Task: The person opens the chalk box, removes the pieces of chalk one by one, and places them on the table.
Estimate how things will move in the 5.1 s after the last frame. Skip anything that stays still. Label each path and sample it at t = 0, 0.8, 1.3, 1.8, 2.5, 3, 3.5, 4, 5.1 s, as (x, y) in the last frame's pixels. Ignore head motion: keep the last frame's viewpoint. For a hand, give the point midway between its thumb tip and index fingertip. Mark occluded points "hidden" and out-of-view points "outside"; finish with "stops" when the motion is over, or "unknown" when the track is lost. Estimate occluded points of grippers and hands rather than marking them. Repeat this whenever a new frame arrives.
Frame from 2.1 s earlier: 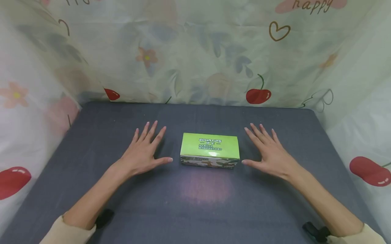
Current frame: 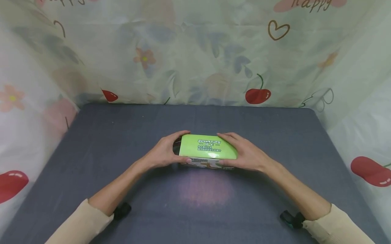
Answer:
right hand: (217, 147) (216, 146) (217, 145) (218, 144) (220, 140) (232, 143) (234, 140) (235, 135) (239, 127)

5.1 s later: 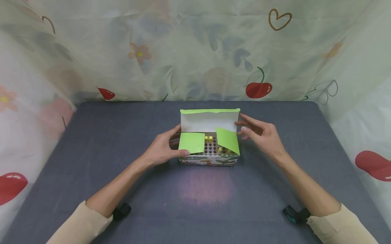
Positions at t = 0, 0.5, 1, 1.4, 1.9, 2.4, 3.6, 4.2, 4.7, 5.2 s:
left hand: (187, 136) (187, 135) (188, 137) (188, 138) (191, 140) (188, 138) (171, 132) (172, 138) (173, 140) (174, 141)
right hand: (239, 123) (233, 130) (231, 138) (230, 140) (229, 142) (234, 139) (245, 139) (249, 141) (248, 146) (244, 148)

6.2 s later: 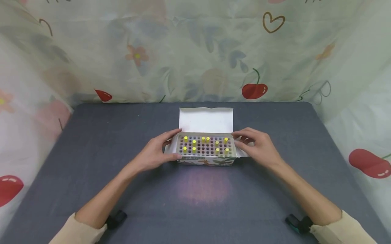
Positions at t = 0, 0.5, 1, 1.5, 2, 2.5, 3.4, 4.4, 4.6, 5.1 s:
yellow chalk stick: (226, 140) (226, 140) (226, 140) (225, 140) (226, 138) (226, 135) (228, 136) (211, 159) (207, 163) (200, 174)
right hand: (232, 140) (225, 139) (223, 140) (223, 140) (225, 137) (225, 132) (229, 127) (212, 148) (209, 151) (200, 162)

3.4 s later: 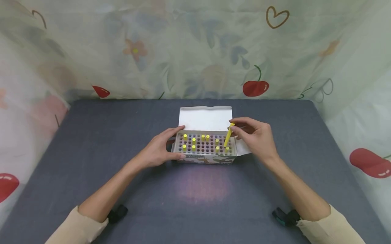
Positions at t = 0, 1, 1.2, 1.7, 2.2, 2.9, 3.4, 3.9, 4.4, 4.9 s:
yellow chalk stick: (229, 136) (211, 159) (207, 163) (199, 174) (197, 179) (196, 184) stops
right hand: (229, 126) (212, 147) (208, 151) (199, 161) (196, 166) (196, 170) (196, 171) (197, 170) (207, 159) (222, 143)

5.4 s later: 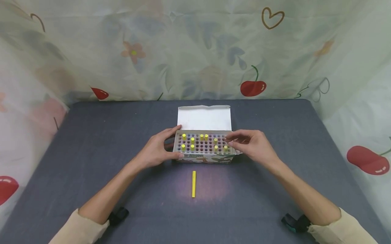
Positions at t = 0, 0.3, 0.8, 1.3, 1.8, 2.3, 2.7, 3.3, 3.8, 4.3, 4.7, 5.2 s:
yellow chalk stick: (225, 148) (225, 148) (225, 148) (225, 147) (226, 146) (225, 144) (226, 141) (219, 149) (211, 165) (206, 175) (203, 181) (202, 184)
right hand: (226, 142) (226, 146) (225, 147) (223, 147) (224, 145) (224, 140) (225, 135) (219, 139) (211, 152) (206, 161) (203, 168) (202, 169)

